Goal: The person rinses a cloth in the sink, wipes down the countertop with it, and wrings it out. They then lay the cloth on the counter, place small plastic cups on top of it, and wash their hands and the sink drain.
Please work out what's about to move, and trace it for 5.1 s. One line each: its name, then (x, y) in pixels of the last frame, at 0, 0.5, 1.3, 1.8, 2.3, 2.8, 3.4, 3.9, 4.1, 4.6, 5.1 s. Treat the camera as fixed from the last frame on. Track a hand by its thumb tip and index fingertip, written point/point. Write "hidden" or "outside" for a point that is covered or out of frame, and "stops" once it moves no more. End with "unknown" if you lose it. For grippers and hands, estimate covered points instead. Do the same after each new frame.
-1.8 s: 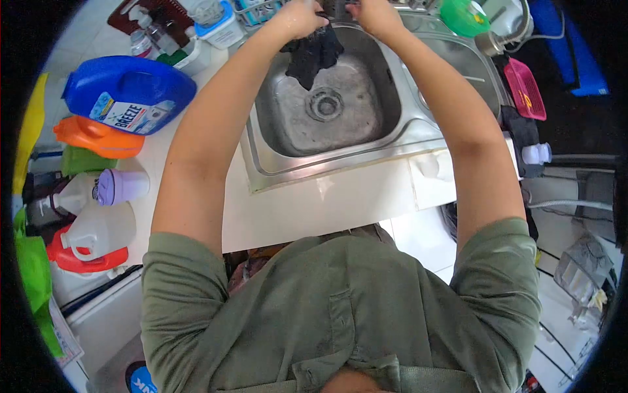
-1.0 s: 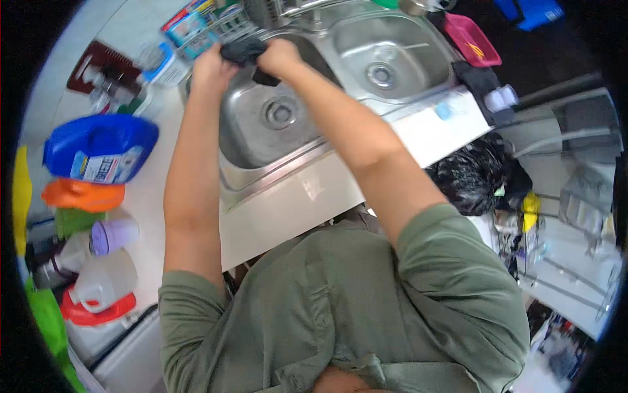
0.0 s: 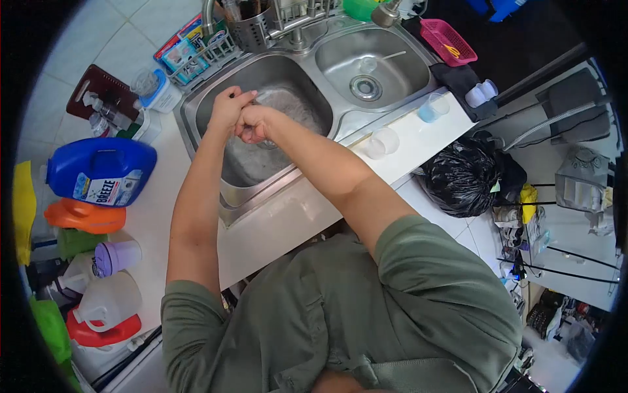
black cloth: (238, 110) (235, 94) (231, 65) (254, 47) (284, 72) (372, 63) (421, 54) (419, 132) (421, 130) (404, 139) (421, 134)
small blue-tinted plastic cup: (432, 108) (432, 108) (432, 108) (432, 108) (432, 108) (432, 108) (466, 87) (466, 100) (466, 101) (467, 104) (470, 106)
left hand: (254, 93)/(238, 100) (232, 95)/(228, 102) (205, 98)/(210, 93) (212, 108)/(220, 112) (272, 53)/(272, 46) (370, 46)/(361, 45) (443, 85)/(430, 67) (435, 119)/(432, 112) (425, 135)/(423, 123) (421, 125)/(421, 119) (434, 119)/(433, 113)
right hand: (234, 133)/(235, 123) (229, 119)/(235, 116) (245, 28)/(246, 39) (250, 13)/(246, 25) (280, 20)/(286, 21) (402, 46)/(405, 38) (471, 89)/(471, 72) (469, 99)/(470, 83) (470, 104)/(469, 86) stops

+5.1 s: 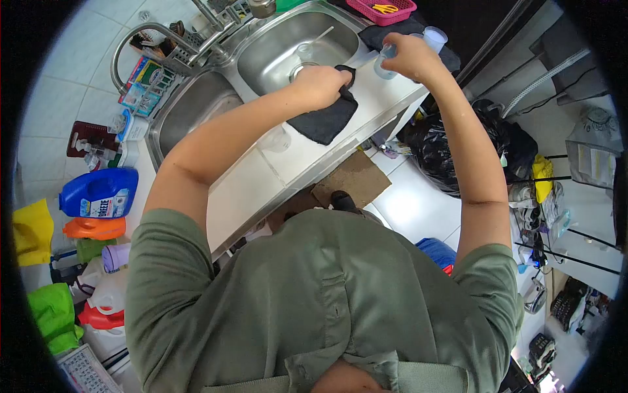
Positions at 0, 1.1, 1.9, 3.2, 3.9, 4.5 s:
black cloth: (327, 113) (296, 90) (333, 106) (340, 97) stops
small blue-tinted plastic cup: (388, 62) (381, 59) (373, 55) (371, 66) stops
small clear plastic cup: (274, 139) (274, 139) (274, 139) (276, 133) (338, 86) (338, 86)
left hand: (340, 91)/(340, 85) (295, 76)/(311, 65) (319, 108)/(325, 100) (279, 148)/(283, 112) (291, 100)/(287, 90) (250, 106)/(250, 103)
right hand: (387, 62)/(387, 41) (335, 97)/(331, 80) (369, 59)/(359, 37) (352, 71)/(350, 42) (392, 76)/(398, 52) (318, 78)/(318, 54)

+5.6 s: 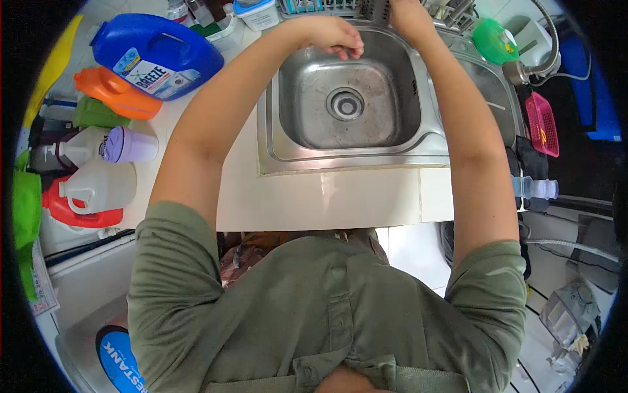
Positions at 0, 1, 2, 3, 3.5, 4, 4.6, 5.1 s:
left hand: (360, 48)/(358, 55) (309, 77)/(304, 51) (279, 50)/(256, 37) (316, 122)/(311, 123) (391, 26)/(381, 20) (372, 26)/(366, 29) (349, 56)/(349, 52) (341, 103)/(332, 92)
right hand: (393, 7)/(393, 0) outside/(334, 5) outside/(332, 6) (313, 2)/(313, 12) outside (390, 32)/(392, 20) (401, 6)/(402, 2) (404, 92)/(416, 66)

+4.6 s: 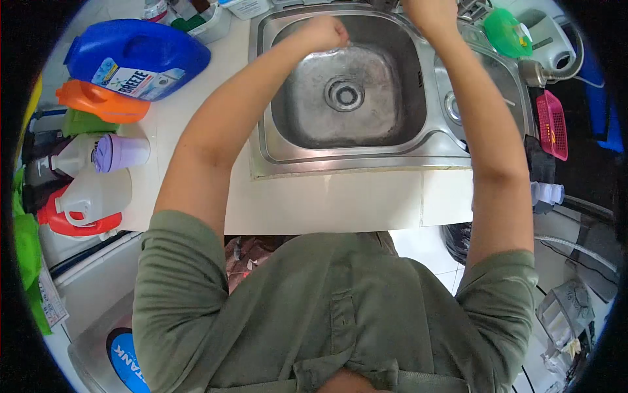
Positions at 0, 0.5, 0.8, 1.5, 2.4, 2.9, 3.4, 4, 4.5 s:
round metal sink strainer: (344, 94) (344, 94) (344, 94) (344, 94) (344, 94) (344, 94) (344, 94) (344, 100) (313, 94)
left hand: (349, 45)/(349, 40) (340, 93)/(331, 80) (337, 92)/(328, 82) (340, 69)/(343, 64) (355, 106)/(360, 104) (336, 65)/(335, 62) (339, 91)/(339, 86) (339, 113)/(338, 105) (306, 104)/(307, 95)
right hand: outside (409, 83)/(423, 56) stops

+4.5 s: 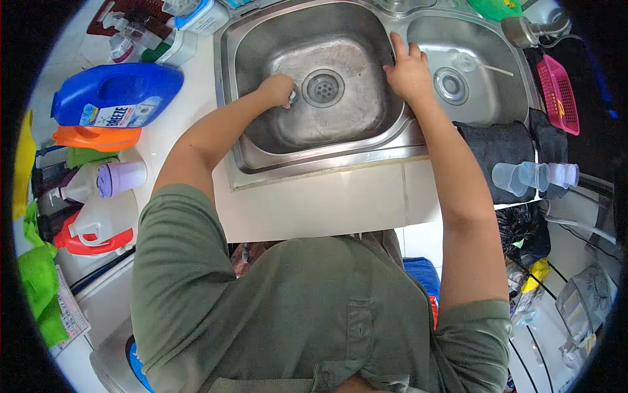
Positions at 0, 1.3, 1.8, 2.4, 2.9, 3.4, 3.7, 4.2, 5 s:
left hand: (285, 106)/(285, 97) (322, 93)/(324, 92) (304, 73)/(304, 71) (250, 61)/(252, 59) (243, 75)/(244, 72) (248, 75)/(251, 72) (250, 76)/(251, 73) (262, 70)/(262, 67) (278, 56)/(274, 57)
right hand: (388, 66)/(396, 32) (389, 66)/(397, 34) (388, 66)/(396, 34) (293, 102)/(290, 100) (326, 87)/(328, 87) (323, 92)/(325, 92) (326, 92)/(328, 92) (313, 71)/(318, 72) (287, 40)/(282, 49)

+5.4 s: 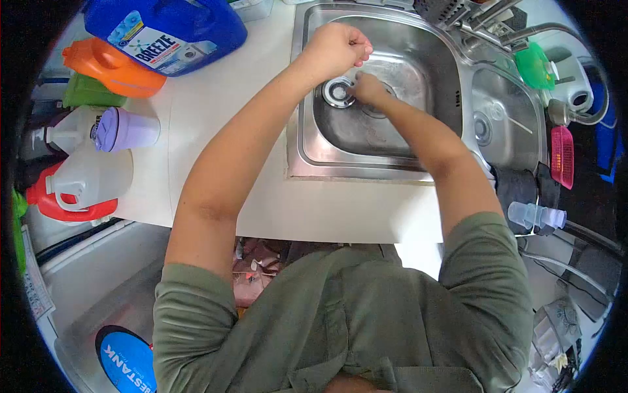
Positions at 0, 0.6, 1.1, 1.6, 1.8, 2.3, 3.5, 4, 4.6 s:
round metal sink strainer: (339, 92) (380, 98) stops
left hand: (370, 50)/(367, 52) (373, 60)/(369, 62) (379, 64)/(376, 67) (364, 32)/(379, 67) (388, 25)/(405, 60) (395, 20)/(409, 50) (386, 20)/(391, 34) (440, 79)/(433, 62) (441, 44)/(434, 37)
right hand: (353, 87)/(356, 81) (390, 97)/(389, 90) (347, 127)/(342, 115) (392, 86)/(391, 87) (401, 74)/(402, 73) (417, 74)/(416, 67) (451, 59)/(452, 58) (460, 66)/(442, 68) (471, 81)/(455, 81)

